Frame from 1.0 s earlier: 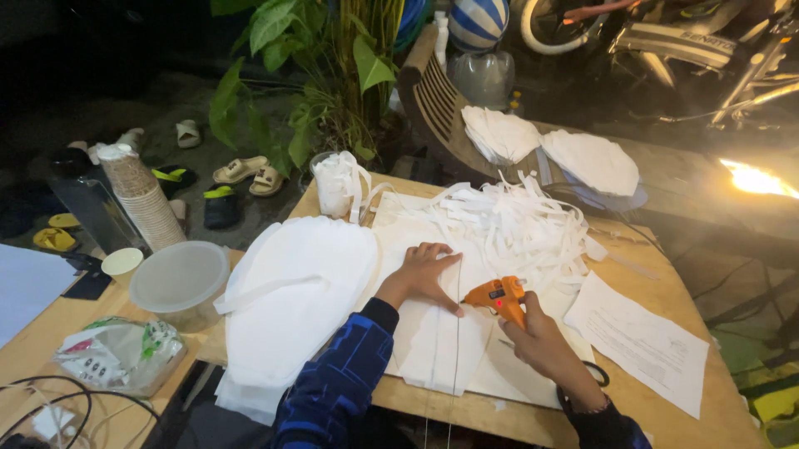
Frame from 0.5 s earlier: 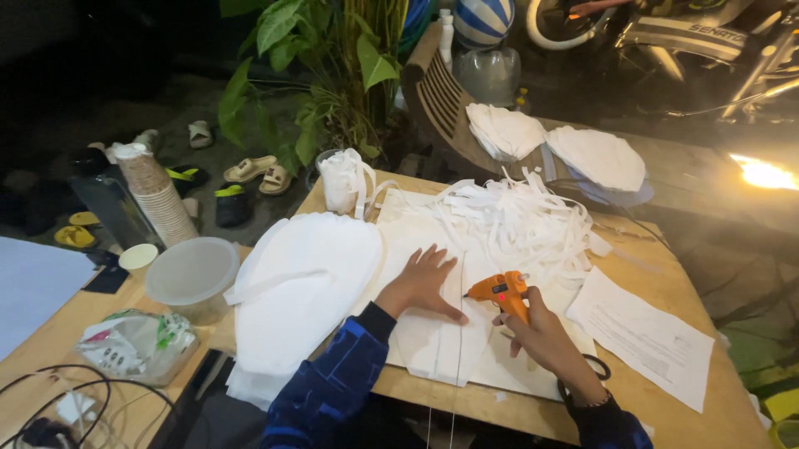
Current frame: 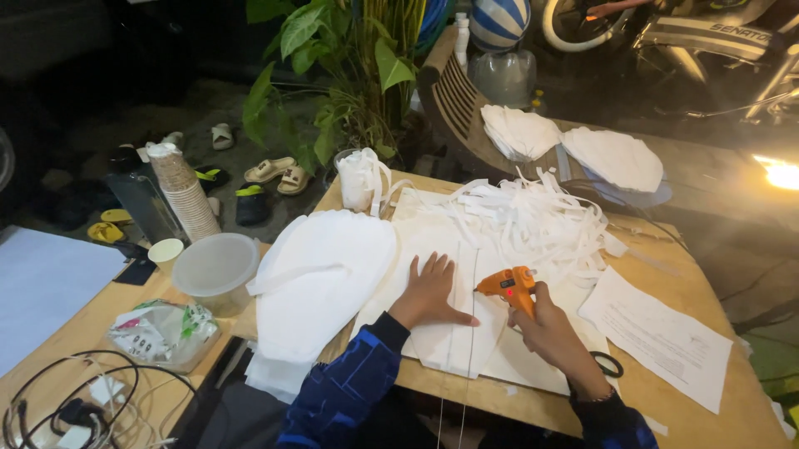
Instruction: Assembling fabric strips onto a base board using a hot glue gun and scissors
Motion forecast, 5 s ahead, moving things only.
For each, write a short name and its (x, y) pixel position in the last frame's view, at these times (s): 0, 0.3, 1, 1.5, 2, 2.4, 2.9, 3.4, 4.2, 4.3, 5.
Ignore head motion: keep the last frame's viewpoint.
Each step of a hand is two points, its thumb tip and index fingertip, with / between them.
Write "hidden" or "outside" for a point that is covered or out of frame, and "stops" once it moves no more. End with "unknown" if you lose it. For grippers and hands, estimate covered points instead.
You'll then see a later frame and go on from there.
orange hot glue gun: (512, 286) (515, 289) (512, 297) (514, 301) (513, 306) (515, 309) (518, 311) (515, 307) (511, 312) (512, 312) (516, 319)
left hand: (479, 327)/(451, 260) (480, 328)/(451, 261) (480, 326)/(452, 260) (480, 326)/(453, 260) (481, 327)/(454, 261) (483, 327)/(454, 260) (477, 341)/(446, 284) stops
right hand: (515, 312)/(517, 303) (518, 313)/(526, 306) (517, 320)/(520, 311) (516, 325)/(522, 318) (516, 330)/(524, 324) (517, 333)/(526, 327) (518, 337)/(526, 325) (516, 333)/(521, 322) (515, 338)/(523, 328) (515, 339)/(522, 330) (518, 344)/(524, 332)

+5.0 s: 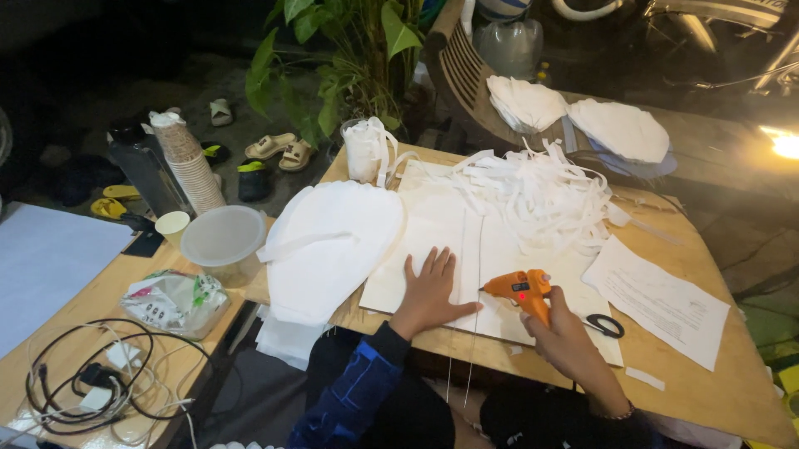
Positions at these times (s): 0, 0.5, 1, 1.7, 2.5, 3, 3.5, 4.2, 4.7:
orange hot glue gun: (523, 288) (525, 294) (529, 300) (527, 299) (521, 307) (523, 313) (523, 320) (532, 326) (532, 329)
left hand: (484, 306)/(451, 254) (486, 317)/(452, 254) (485, 319)/(452, 254) (483, 323)/(452, 256) (484, 324)/(454, 257) (485, 332)/(456, 256) (465, 300)/(454, 257) stops
right hand: (524, 312)/(530, 301) (527, 317)/(534, 312) (532, 330)/(536, 325) (530, 328)/(535, 308) (525, 334)/(537, 324) (524, 344)/(536, 331) (525, 349)/(534, 334) (534, 355)/(552, 348) (536, 358)/(548, 348)

